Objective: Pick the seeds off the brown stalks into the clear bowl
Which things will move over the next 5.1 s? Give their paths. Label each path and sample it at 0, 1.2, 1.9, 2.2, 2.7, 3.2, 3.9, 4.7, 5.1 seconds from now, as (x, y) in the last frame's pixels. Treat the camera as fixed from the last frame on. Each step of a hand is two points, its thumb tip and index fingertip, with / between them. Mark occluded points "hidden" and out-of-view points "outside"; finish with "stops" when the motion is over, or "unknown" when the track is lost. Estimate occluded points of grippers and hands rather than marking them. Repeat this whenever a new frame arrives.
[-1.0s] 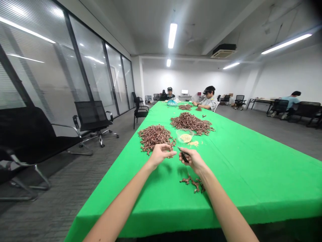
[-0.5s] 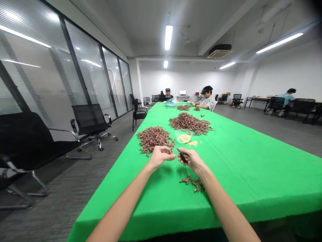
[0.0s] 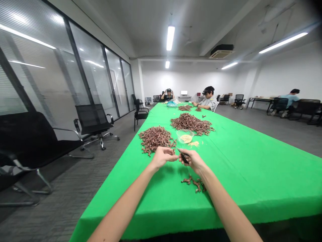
small black snips: (184, 157) (184, 156) (184, 157) (184, 157) (184, 156) (189, 151) (216, 150) (209, 156) (202, 152)
brown branched stalk: (187, 181) (187, 181) (187, 181) (187, 181) (187, 181) (187, 181) (187, 181) (190, 180) (178, 160)
left hand: (179, 159)/(176, 156) (178, 152)/(174, 151) (172, 146)/(173, 149) (171, 146)/(173, 149) (170, 145)/(171, 151) (171, 153)/(167, 160) unknown
right hand: (180, 150)/(179, 157) (181, 149)/(180, 156) (181, 150)/(180, 156) (181, 150)/(180, 156) (181, 150)/(180, 156) (187, 144)/(184, 150) (214, 146)/(212, 151) (205, 154)/(207, 160) (197, 151)/(199, 155)

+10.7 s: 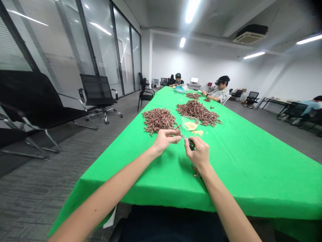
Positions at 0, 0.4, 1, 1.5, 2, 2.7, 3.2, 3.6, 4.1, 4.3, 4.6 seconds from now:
right hand: (187, 141)/(188, 141) (190, 141)/(189, 141) (190, 143)/(190, 141) (190, 143)/(190, 141) (189, 142)/(189, 141) (186, 141)/(186, 141) (189, 141)/(189, 141) (188, 141)/(189, 141) (187, 141)/(187, 145) (187, 139)/(186, 149) (188, 141)/(188, 142)

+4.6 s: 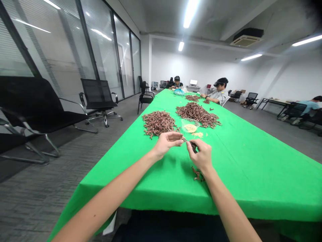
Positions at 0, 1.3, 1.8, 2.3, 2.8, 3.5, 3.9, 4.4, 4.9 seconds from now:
brown branched stalk: (182, 138) (182, 140) (182, 139) (180, 139) (179, 137) (176, 142) (173, 143) stops
left hand: (184, 143)/(183, 136) (182, 140)/(183, 138) (184, 146)/(184, 138) (183, 144)/(181, 137) (180, 141)/(181, 135) (179, 139)/(181, 137) (178, 137)/(181, 140) (178, 139)/(178, 139) (178, 138)/(179, 143)
right hand: (188, 144)/(188, 144) (187, 146)/(189, 145) (187, 143)/(189, 152) (191, 140)/(190, 147) (187, 142)/(188, 149) (187, 143)/(187, 149) stops

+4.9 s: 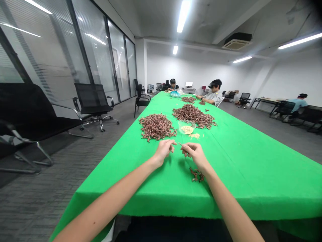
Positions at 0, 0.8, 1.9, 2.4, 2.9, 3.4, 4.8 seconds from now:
brown branched stalk: (172, 148) (170, 148) (169, 145) (170, 149) (172, 153) (168, 148) (174, 156)
left hand: (175, 141)/(177, 146) (174, 146)/(173, 141) (174, 141)/(175, 142) (175, 145)/(175, 142) (179, 149)/(175, 150) (171, 146)/(173, 144) (182, 148)/(181, 150)
right hand: (183, 146)/(182, 152) (184, 146)/(181, 152) (182, 146)/(180, 152) (182, 144)/(180, 152) (184, 143)/(182, 150) (191, 138)/(186, 148) (187, 140)/(184, 150)

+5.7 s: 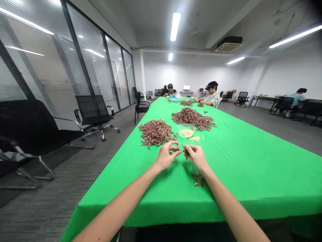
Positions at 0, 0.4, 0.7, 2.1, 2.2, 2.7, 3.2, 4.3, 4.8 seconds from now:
small black snips: (187, 151) (186, 151) (186, 151) (186, 151) (187, 150) (190, 148) (193, 145) (197, 145) (194, 146)
brown branched stalk: (176, 149) (176, 147) (177, 147) (178, 148) (177, 148) (169, 145) (158, 129) hidden hidden
left hand: (183, 152)/(179, 145) (181, 151)/(178, 144) (181, 152)/(178, 144) (182, 152)/(178, 145) (182, 152)/(178, 145) (173, 149)/(172, 144) (159, 133)/(161, 129) (178, 159)/(182, 157) (177, 158)/(180, 158)
right hand: (185, 145)/(184, 154) (183, 147)/(183, 155) (184, 147)/(183, 155) (184, 146)/(184, 155) (185, 146)/(185, 155) (188, 143)/(187, 151) (193, 141)/(190, 149) (199, 140)/(194, 146) (194, 143)/(191, 149)

